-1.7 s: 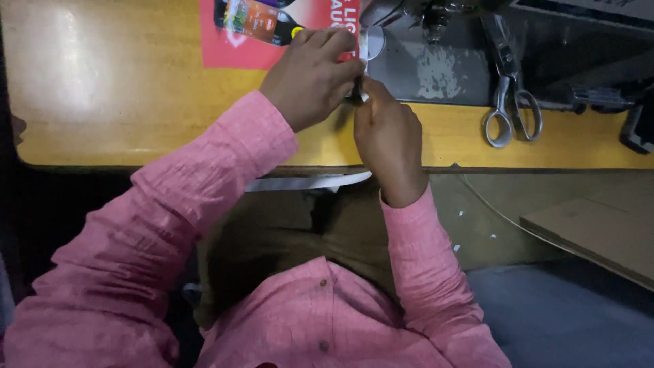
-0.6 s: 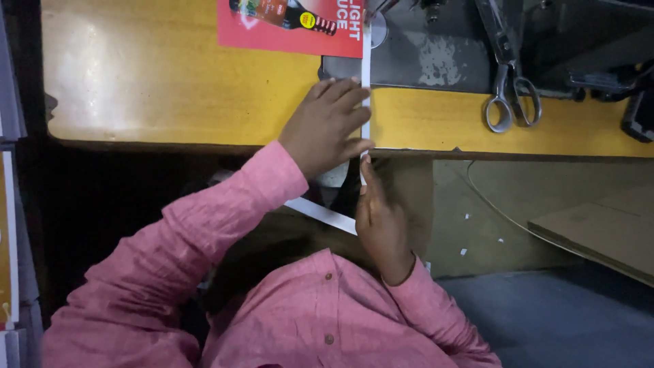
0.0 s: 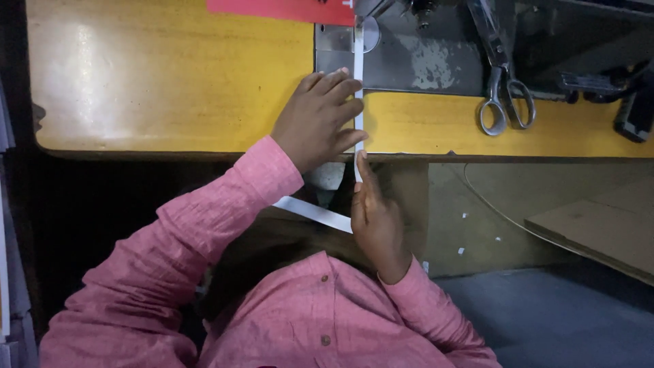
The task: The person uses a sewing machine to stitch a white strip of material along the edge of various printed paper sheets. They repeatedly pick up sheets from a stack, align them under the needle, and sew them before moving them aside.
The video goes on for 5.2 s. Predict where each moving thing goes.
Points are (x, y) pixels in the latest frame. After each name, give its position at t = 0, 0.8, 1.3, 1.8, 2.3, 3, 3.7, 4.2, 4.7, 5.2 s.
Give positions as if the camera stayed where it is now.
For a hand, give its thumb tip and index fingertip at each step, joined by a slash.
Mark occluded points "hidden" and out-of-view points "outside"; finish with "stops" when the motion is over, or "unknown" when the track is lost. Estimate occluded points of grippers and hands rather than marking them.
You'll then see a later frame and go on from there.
white fabric strip: (359, 123) (359, 129) (359, 119) (360, 117) (362, 101) (368, 94) (372, 92) (390, 95) (392, 79) (381, 91)
metal scissors: (500, 70) (500, 70) (500, 70) (500, 70) (500, 70) (500, 70) (484, 86) (464, 88) (473, 66) (480, 69)
left hand: (372, 135)/(361, 110) (372, 142)/(364, 120) (369, 131)/(362, 109) (353, 104)/(355, 106) (351, 76)/(356, 75) outside outside outside outside outside
right hand: (361, 187)/(358, 149) (359, 186)/(358, 152) (361, 176)/(359, 143) (367, 138)/(358, 106) (366, 103)/(356, 83) (445, 103)/(443, 92) (468, 122)/(468, 130) (447, 116)/(461, 105) (514, 52)/(507, 35) (470, 87)/(473, 72)

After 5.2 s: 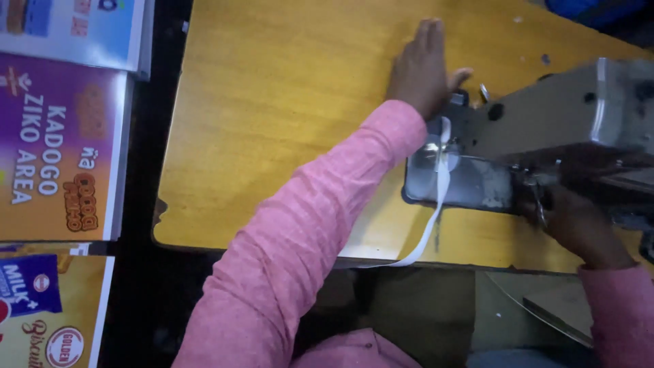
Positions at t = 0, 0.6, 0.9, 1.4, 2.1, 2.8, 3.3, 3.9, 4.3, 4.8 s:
white fabric strip: (441, 194) (424, 168) (430, 214) (427, 216) (422, 216) (422, 218) (422, 223) (425, 211) (429, 218) (429, 210)
metal scissors: (534, 192) (559, 206) (563, 208) stops
left hand: (467, 75)/(440, 25) (451, 204)/(435, 179) (448, 284)/(441, 279) (470, 236)/(461, 204) (450, 223)/(446, 191) (448, 246)/(442, 217) (457, 225)/(448, 195) (453, 239)/(448, 210) (449, 228)/(443, 205) (447, 223)/(445, 198)
right hand: (532, 212)/(533, 197) (538, 246)/(543, 225) (470, 263)/(463, 232) (441, 283)/(460, 246) (431, 286)/(440, 254) (440, 294)/(441, 258) (445, 283)/(449, 250) (438, 278)/(442, 247) stops

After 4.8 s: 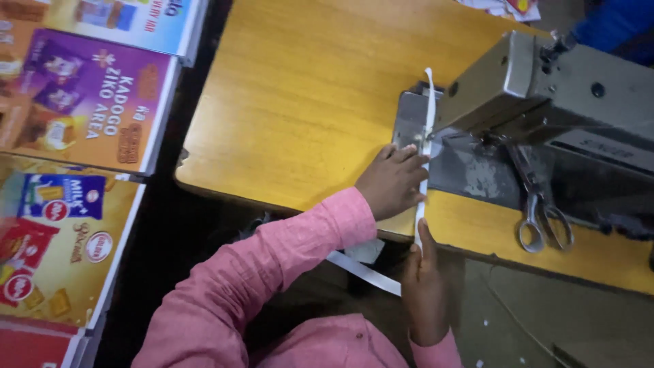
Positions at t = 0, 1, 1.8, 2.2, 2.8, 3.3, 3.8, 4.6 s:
white fabric strip: (422, 202) (429, 213) (425, 209) (426, 207) (424, 207) (428, 214) stops
red and white Sachet flyer: hidden hidden outside outside outside (372, 158) (375, 194) (372, 182)
right hand: (416, 251)/(422, 224) (428, 249)/(429, 249) (419, 254)/(423, 232) (420, 251)/(425, 231) (419, 251)/(424, 228) (431, 248)/(430, 224) (440, 249)/(437, 222) (430, 251)/(436, 224)

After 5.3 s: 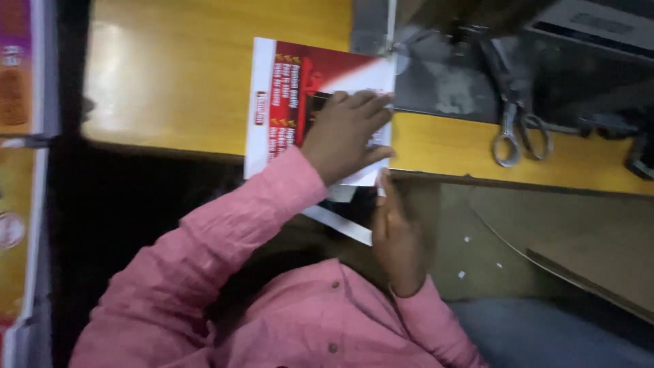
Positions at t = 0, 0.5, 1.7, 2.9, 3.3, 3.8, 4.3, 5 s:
white fabric strip: (386, 143) (385, 142) (386, 139) (392, 102) (387, 137) (387, 131) (384, 126) (383, 134)
red and white Sachet flyer: (320, 112) (311, 94) (320, 91) (323, 34) (325, 33) (326, 19) outside (329, 4)
left hand: (399, 154)/(393, 117) (395, 135)/(393, 100) (377, 167)/(381, 157) (385, 120)/(392, 96) (383, 142)/(386, 124) (389, 142)/(388, 117) (387, 118)/(383, 95) (373, 180)/(378, 159)
right hand: (381, 201)/(381, 168) (379, 195)/(383, 162) (381, 202)/(382, 168) (395, 136)/(388, 115) (389, 186)/(388, 155) (388, 185)/(387, 153) (384, 169)/(387, 138) (378, 203)/(379, 169)

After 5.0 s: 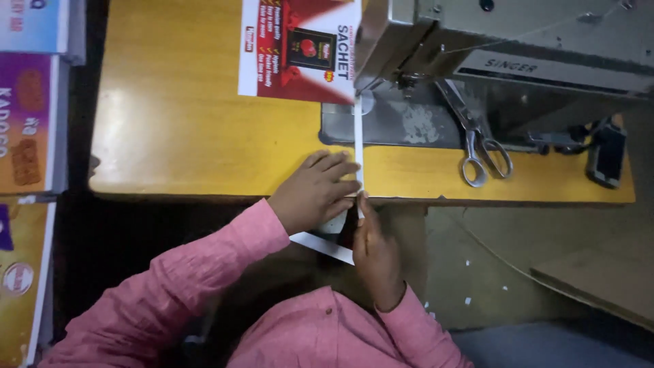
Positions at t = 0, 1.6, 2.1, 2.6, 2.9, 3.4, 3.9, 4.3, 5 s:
white fabric strip: (360, 164) (362, 166) (361, 163) (362, 166) (363, 174) (367, 186) (368, 184) (367, 186) (366, 176)
yellow and blue Zesta flyer: (27, 22) hidden hidden (46, 48) (273, 164) (303, 186) (306, 184) (306, 179) (307, 166)
right hand: (361, 226)/(359, 195) (367, 230)/(367, 204) (366, 226)/(366, 202) (368, 228)/(369, 201) (369, 222)/(370, 195) (378, 229)/(377, 202) (375, 231)/(376, 202) (368, 233)/(369, 205) (367, 226)/(365, 195)

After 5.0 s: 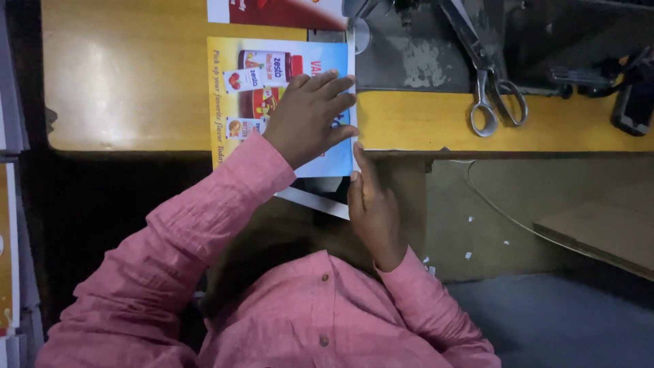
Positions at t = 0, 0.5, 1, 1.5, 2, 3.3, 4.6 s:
white fabric strip: (354, 121) (352, 117) (354, 129) (352, 101) (351, 80) (356, 114) (355, 132)
yellow and blue Zesta flyer: (282, 107) (280, 77) (280, 70) (277, 27) (275, 6) outside outside
purple and orange Kadogo flyer: outside outside outside outside outside outside (256, 123)
left hand: (361, 135)/(355, 101) (354, 104)/(352, 75) (351, 139)/(350, 124) (346, 108)/(350, 99) (346, 71)/(344, 63) (319, 153)/(313, 126) (332, 154)/(325, 152)
right hand: (354, 177)/(353, 142) (352, 163)/(358, 132) (359, 182)/(354, 147) (359, 134)/(353, 107) (359, 95)/(350, 72) (354, 185)/(355, 160) (365, 192)/(366, 160)

